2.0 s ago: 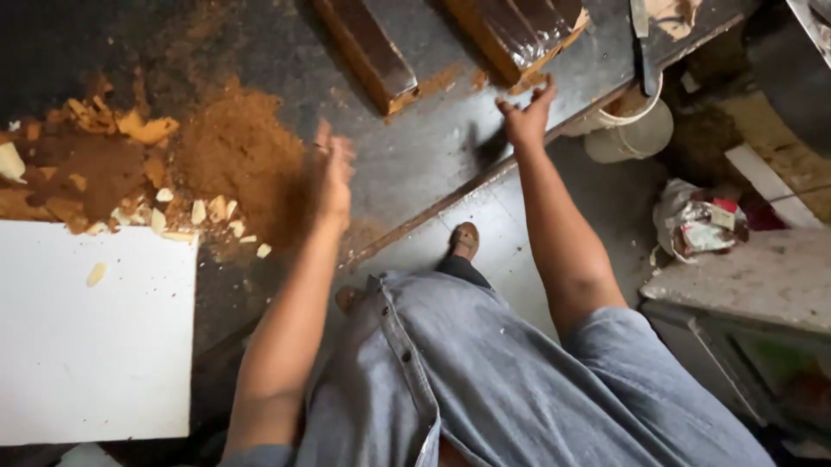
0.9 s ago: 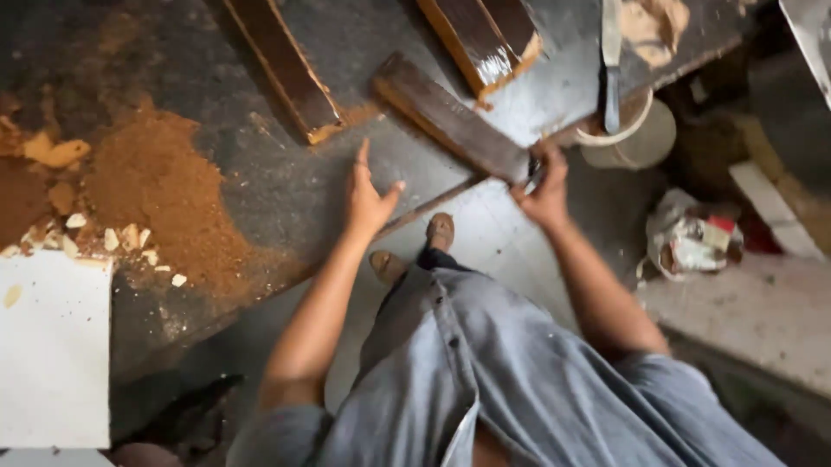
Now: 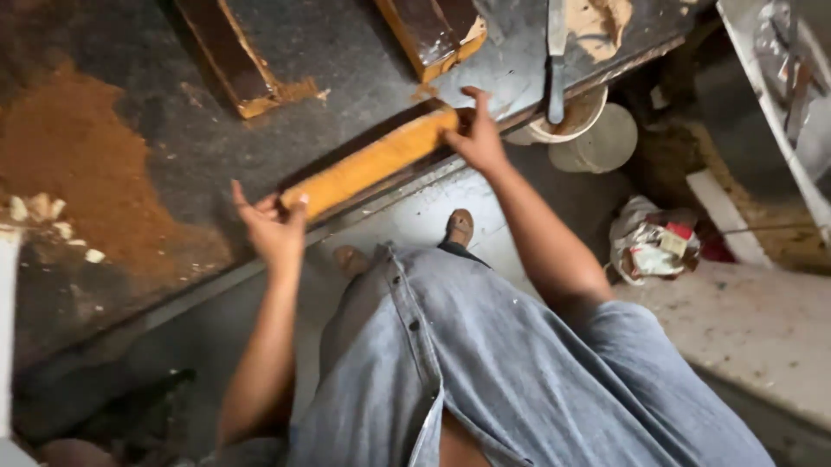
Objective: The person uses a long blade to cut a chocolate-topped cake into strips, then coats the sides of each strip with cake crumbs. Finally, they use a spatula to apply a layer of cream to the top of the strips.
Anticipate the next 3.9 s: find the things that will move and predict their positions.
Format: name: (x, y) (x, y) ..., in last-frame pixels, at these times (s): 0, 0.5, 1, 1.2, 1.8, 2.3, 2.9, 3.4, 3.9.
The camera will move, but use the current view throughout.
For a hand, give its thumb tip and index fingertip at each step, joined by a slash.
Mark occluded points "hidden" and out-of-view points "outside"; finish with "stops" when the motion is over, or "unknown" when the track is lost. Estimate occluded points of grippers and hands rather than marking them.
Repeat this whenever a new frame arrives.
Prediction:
chocolate-topped cake strip: (370, 162) (320, 159) (298, 172) (297, 178) (286, 187) (337, 161) (339, 153) (340, 156) (347, 145)
long metal spatula with black handle: (556, 45) (516, 40) (558, 80) (553, 104) (558, 70) (446, 153) (454, 126) (392, 166) (430, 141)
left hand: (304, 204)/(237, 187) (383, 180)/(343, 156) (399, 176)/(366, 139) (402, 178)/(368, 143) (294, 215)/(216, 228) (285, 223)/(227, 213) (281, 219)/(242, 197) (281, 224)/(253, 204) (273, 213)/(262, 194)
right hand: (442, 136)/(462, 95) (508, 66)/(519, 40) (572, 107)/(567, 69) (571, 115)/(567, 102) (571, 87)/(566, 75) (452, 189)/(455, 168) (457, 147)/(455, 129) (383, 175)/(380, 156) (432, 170)/(429, 149)

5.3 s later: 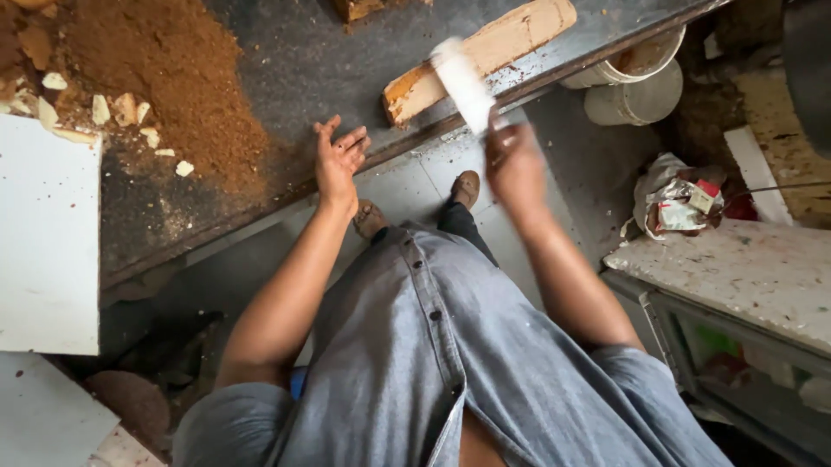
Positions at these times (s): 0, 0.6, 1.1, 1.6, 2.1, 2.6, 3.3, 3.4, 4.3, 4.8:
long metal spatula with black handle: (482, 114) (437, 149) (541, 71) (581, 53) outside outside outside stops
left hand: (318, 130)/(340, 116) (316, 129)/(338, 116) (326, 118)/(346, 107) (329, 102)/(345, 92) (310, 128)/(319, 111) (232, 165)/(236, 149) (196, 176)/(172, 169) (200, 171)/(179, 160) (325, 112)/(303, 87) (328, 120)/(316, 101)
right hand: (485, 150)/(494, 125) (444, 177)/(440, 150) (539, 99)/(539, 80) (580, 80)/(580, 49) outside outside (159, 17)/(157, 10) (190, 19)/(184, 25) (452, 79)/(471, 44) (441, 76)/(458, 21)

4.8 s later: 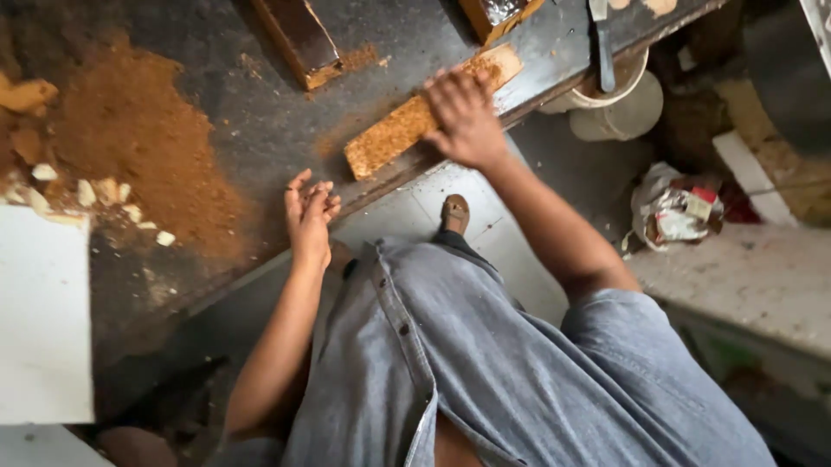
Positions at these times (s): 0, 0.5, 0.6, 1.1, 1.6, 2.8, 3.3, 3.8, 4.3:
chocolate-topped cake strip: (432, 113) (412, 141) (423, 146) (414, 138) (414, 138) (413, 116) (406, 121) (419, 79) (433, 73)
left hand: (322, 188)/(308, 171) (345, 184)/(308, 193) (353, 190)/(312, 194) (327, 242)/(257, 221) (330, 249)/(292, 233) (371, 167)/(287, 132) (367, 166)/(284, 152) (265, 228)/(219, 212) (405, 89)/(389, 69)
right hand: (422, 133)/(431, 80) (472, 95)/(472, 87) (477, 107)/(475, 89) (522, 81)/(534, 53) (415, 163)/(443, 132) (485, 108)/(482, 100) (487, 128)/(520, 89) (258, 219)/(240, 206) (407, 27)/(438, 29)

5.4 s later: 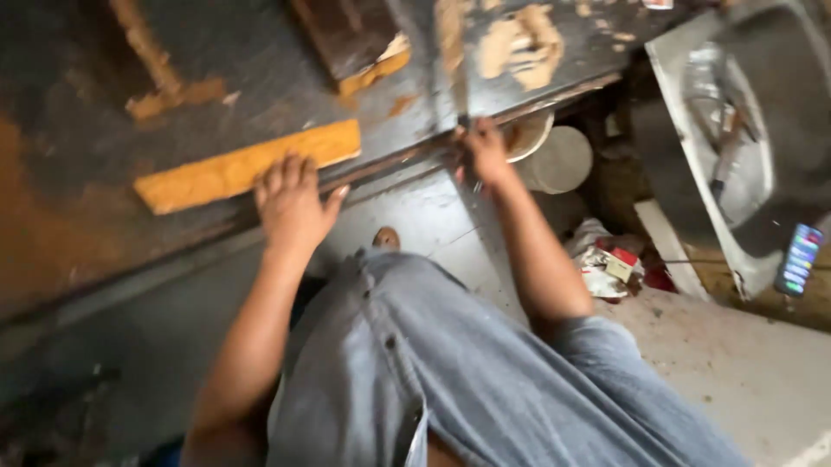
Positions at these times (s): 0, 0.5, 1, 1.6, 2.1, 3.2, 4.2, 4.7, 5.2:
chocolate-topped cake strip: (249, 166) (237, 181) (237, 175) (278, 164) (342, 150) (360, 147) (336, 152) stops
long metal spatula with black handle: (461, 104) (437, 108) (543, 107) (485, 168) (395, 188) (361, 184) (239, 215) (426, 158) (442, 27)
left hand: (344, 187)/(309, 157) (352, 189)/(318, 162) (359, 188)/(330, 158) (225, 196)/(179, 176) (208, 187)/(199, 169) (212, 173)/(222, 163) (120, 152)/(166, 143) (109, 158)/(148, 147) (15, 211)/(16, 200)
right hand: (458, 131)/(461, 132) (434, 108)/(436, 76) (560, 129)/(560, 114) (495, 180)/(488, 184) (396, 217)/(405, 191) (370, 211)/(371, 190) (263, 237)/(256, 210) (431, 185)/(430, 155) (427, 26)/(448, 15)

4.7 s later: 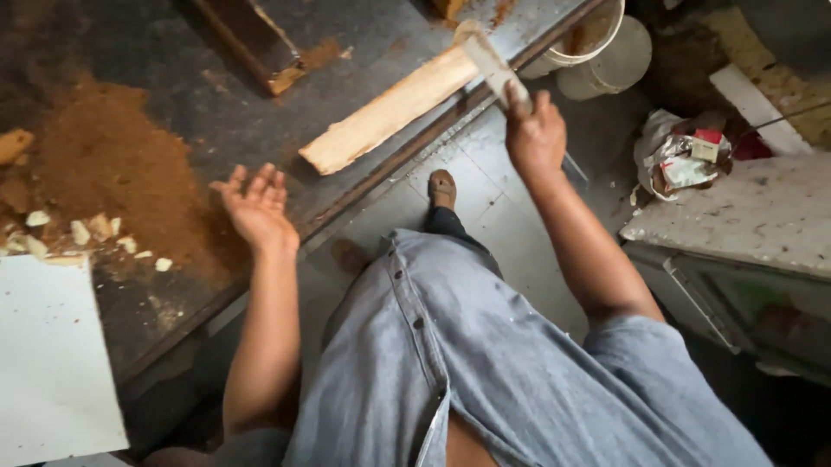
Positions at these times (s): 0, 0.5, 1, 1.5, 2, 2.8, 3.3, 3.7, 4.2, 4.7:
chocolate-topped cake strip: (395, 108) (395, 108) (395, 108) (395, 108) (395, 108) (395, 108) (345, 195) (341, 188) (401, 145) (302, 87)
long metal spatula with black handle: (508, 86) outside outside stops
left hand: (217, 187)/(240, 167) (167, 256)/(161, 246) (90, 311)/(77, 299) (67, 321)/(46, 307) (257, 199)/(254, 180) (247, 226)/(240, 209) (271, 228)/(254, 240) (239, 216)/(265, 232) (308, 173)/(309, 158) (318, 170)/(287, 151)
right hand: (516, 115)/(508, 82) outside (100, 280)/(62, 236) (62, 253)/(57, 257) (388, 123)/(368, 113) (370, 166)/(382, 109) (425, 123)/(432, 112) (413, 95)/(431, 100) (507, 143)/(501, 160) (404, 132)/(400, 157)

